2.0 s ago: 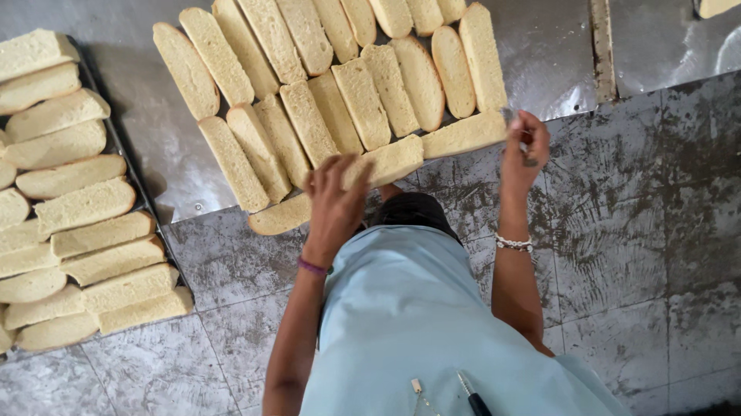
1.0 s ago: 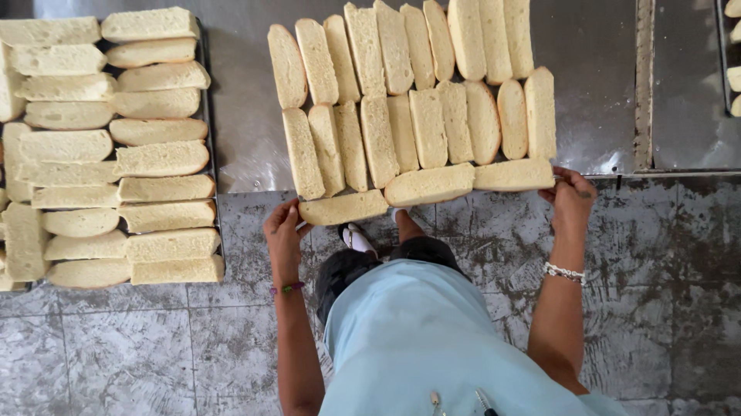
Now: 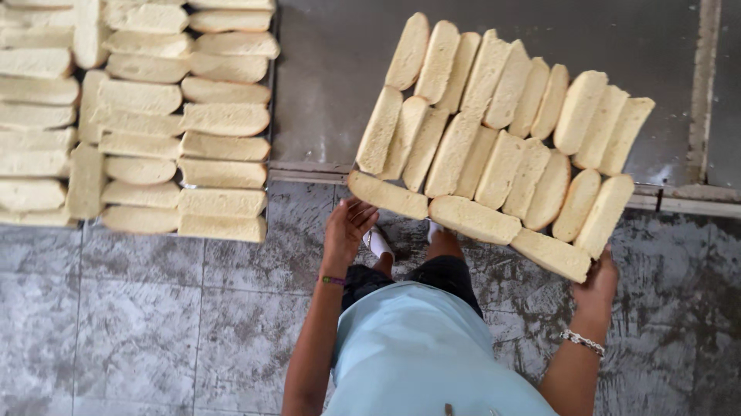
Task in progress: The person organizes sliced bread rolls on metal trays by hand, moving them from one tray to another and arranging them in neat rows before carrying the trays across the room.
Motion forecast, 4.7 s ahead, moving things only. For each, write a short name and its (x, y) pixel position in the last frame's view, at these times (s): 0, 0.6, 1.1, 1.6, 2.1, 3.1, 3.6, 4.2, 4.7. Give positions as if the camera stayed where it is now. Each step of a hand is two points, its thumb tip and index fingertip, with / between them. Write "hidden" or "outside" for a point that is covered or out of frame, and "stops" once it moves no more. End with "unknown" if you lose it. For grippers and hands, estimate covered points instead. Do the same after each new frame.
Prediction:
metal tray of sliced rolls: (496, 148) (476, 143) (429, 104) (389, 127) (353, 143) (312, 124) (310, 122) (311, 118) (292, 96)
left hand: (341, 202)/(359, 200) (321, 184)/(348, 174) (375, 206)/(397, 205) (337, 239)/(360, 226) (282, 237)/(303, 222) (259, 217)/(267, 207) (256, 219)/(262, 210) (253, 224)/(263, 214) (247, 256)/(259, 252)
right hand: (610, 243)/(591, 233) (583, 216)/(577, 205) (472, 213)/(463, 211) (455, 236)/(452, 215) (421, 255)/(408, 225) (369, 243)/(359, 221) (366, 243)/(353, 223) (369, 236)/(357, 222) (425, 231)/(428, 218)

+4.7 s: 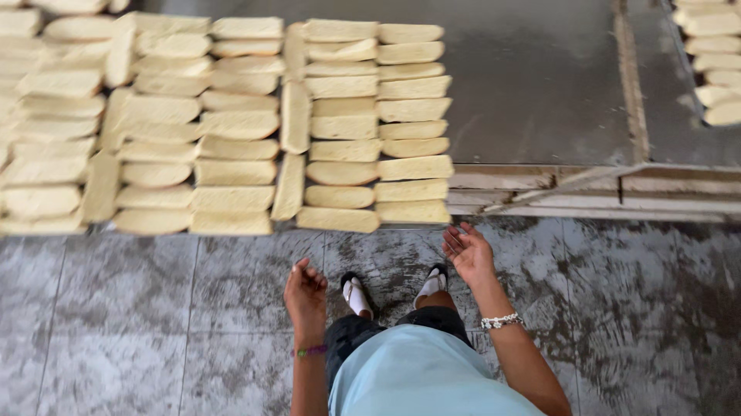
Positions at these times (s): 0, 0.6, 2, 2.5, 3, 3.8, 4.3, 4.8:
metal tray of sliced rolls: (711, 58) (711, 58) outside outside outside (662, 17) (659, 25) (632, 51)
left hand: (293, 263)/(306, 259) (515, 167)/(528, 164) outside/(670, 20) (660, 34)/(659, 34) (652, 45)/(657, 37) outside (504, 38)/(493, 32) (505, 40)/(501, 64)
right hand: (463, 236)/(463, 225) (630, 195)/(629, 186) outside outside outside (653, 130)/(637, 121) (718, 82)/(707, 86) outside/(740, 72)

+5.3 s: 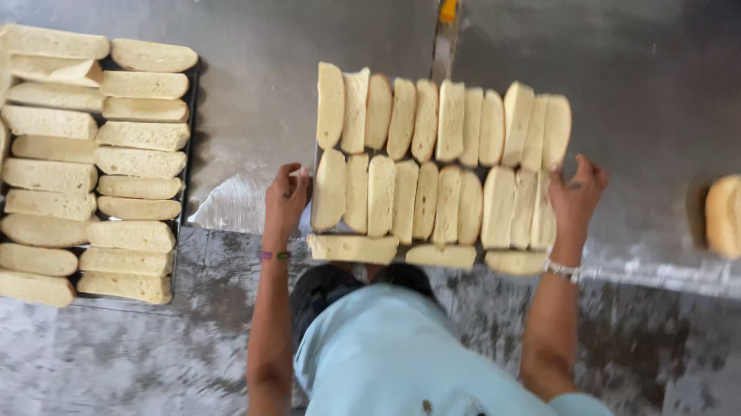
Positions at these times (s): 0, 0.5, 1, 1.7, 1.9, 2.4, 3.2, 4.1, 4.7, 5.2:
metal tray of sliced rolls: (438, 168) (421, 153) stops
long bread roll slice: (330, 106) (319, 103) (309, 91) (298, 48) (298, 48) (298, 48) (298, 48) (305, 102) (307, 100) (311, 100)
left hand: (304, 171)/(300, 169) (329, 127)/(318, 100) (329, 131)/(325, 97) (375, 119)/(377, 79) (377, 120)/(379, 79) (379, 119)/(380, 77) (328, 74)/(328, 40) (325, 91)/(316, 71) (324, 85)/(313, 71) (325, 83)/(314, 70)
right hand: (557, 168)/(578, 161) (371, 99)/(366, 82) (357, 93)/(354, 75) (391, 95)/(392, 72) (394, 92)/(395, 69) (395, 77)/(398, 73) (372, 76)/(379, 70) (346, 86)/(353, 80) (353, 74)/(352, 72) (350, 76)/(349, 74)

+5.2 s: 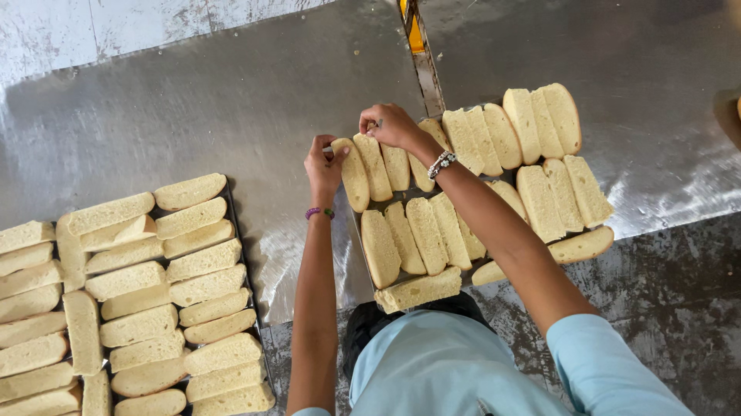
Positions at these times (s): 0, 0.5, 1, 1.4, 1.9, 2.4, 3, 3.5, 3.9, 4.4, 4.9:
long bread roll slice: (352, 174) (354, 175) (327, 162) stops
rounded bread roll slice: (563, 118) (563, 118) (563, 118) (563, 118) (563, 118) (563, 118) (563, 118) (563, 118) (563, 118) (546, 97) (527, 100)
left hand: (347, 148)/(334, 141) (348, 149)/(334, 141) (403, 156)/(391, 117) (414, 168)/(406, 126) (445, 168)/(432, 116) (456, 160)/(443, 106) (456, 162)/(440, 105) (455, 161)/(439, 105) (455, 160)/(441, 104) (470, 142)/(459, 91) (491, 145)/(490, 102)
right hand: (366, 133)/(365, 132) (366, 137)/(363, 136) (437, 141)/(438, 135) (432, 160)/(433, 148) (452, 144)/(449, 123) (473, 169)/(465, 149) (468, 167)/(461, 148) (496, 162)/(486, 141) (491, 157)/(484, 136) (545, 112)/(547, 91) (522, 108)/(530, 87)

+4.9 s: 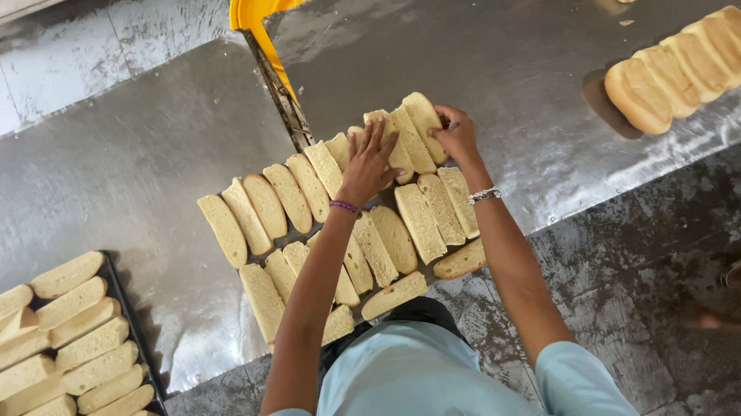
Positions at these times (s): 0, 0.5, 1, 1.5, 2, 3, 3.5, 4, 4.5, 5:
bread roll slice: (280, 275) (280, 275) (280, 275) (280, 275) (280, 275) (295, 270) (263, 226) (273, 268) (279, 273) (277, 277)
left hand: (405, 172)/(395, 132) (406, 173)/(395, 130) (405, 174)/(394, 131) (400, 176)/(390, 132) (359, 217)/(350, 199) (278, 274)/(267, 279) (276, 275)/(264, 280) (280, 270)/(273, 275) stops
right hand: (428, 131)/(432, 111) (412, 148)/(432, 102) (411, 138)/(422, 121) (423, 131)/(433, 124) (419, 156)/(420, 154) (296, 236)/(299, 231) (326, 207)/(320, 195) (315, 276)/(304, 264) (321, 290)/(310, 273) (321, 285)/(309, 275)

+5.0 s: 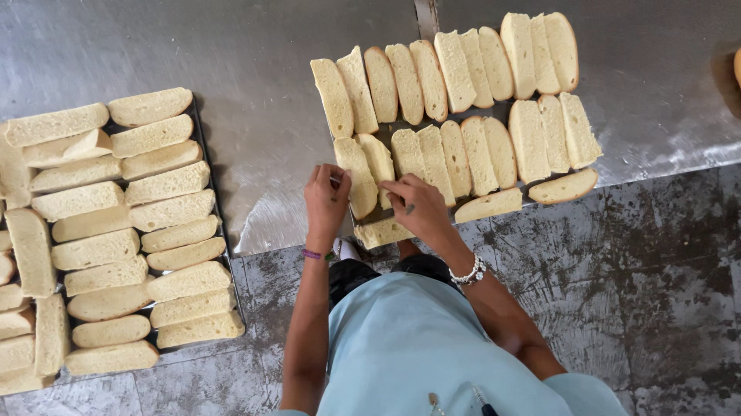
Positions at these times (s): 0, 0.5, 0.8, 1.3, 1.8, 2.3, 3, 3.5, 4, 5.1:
bread roll slice: (377, 169) (380, 170) (398, 169) stops
rectangular bread roll slice: (409, 156) (409, 156) (408, 168) (408, 162) (408, 156) (407, 186) (410, 180) (405, 163) (400, 156) (397, 163)
left hand: (349, 172)/(339, 175) (350, 173)/(341, 176) (351, 174)/(342, 175) (353, 178)/(342, 176) (354, 178)/(343, 175) (352, 179)/(344, 178) (353, 179)/(347, 177) (355, 180)/(343, 167) (410, 190)/(408, 174) (397, 190)/(386, 157)
right hand: (390, 198)/(381, 184) (388, 196)/(382, 178) (411, 187)/(412, 171) (405, 191)/(407, 166) (394, 208)/(381, 188) (361, 141)/(362, 134) (366, 147)/(368, 139) (393, 127)/(394, 112) (391, 127)/(395, 119) (416, 123)/(423, 118)

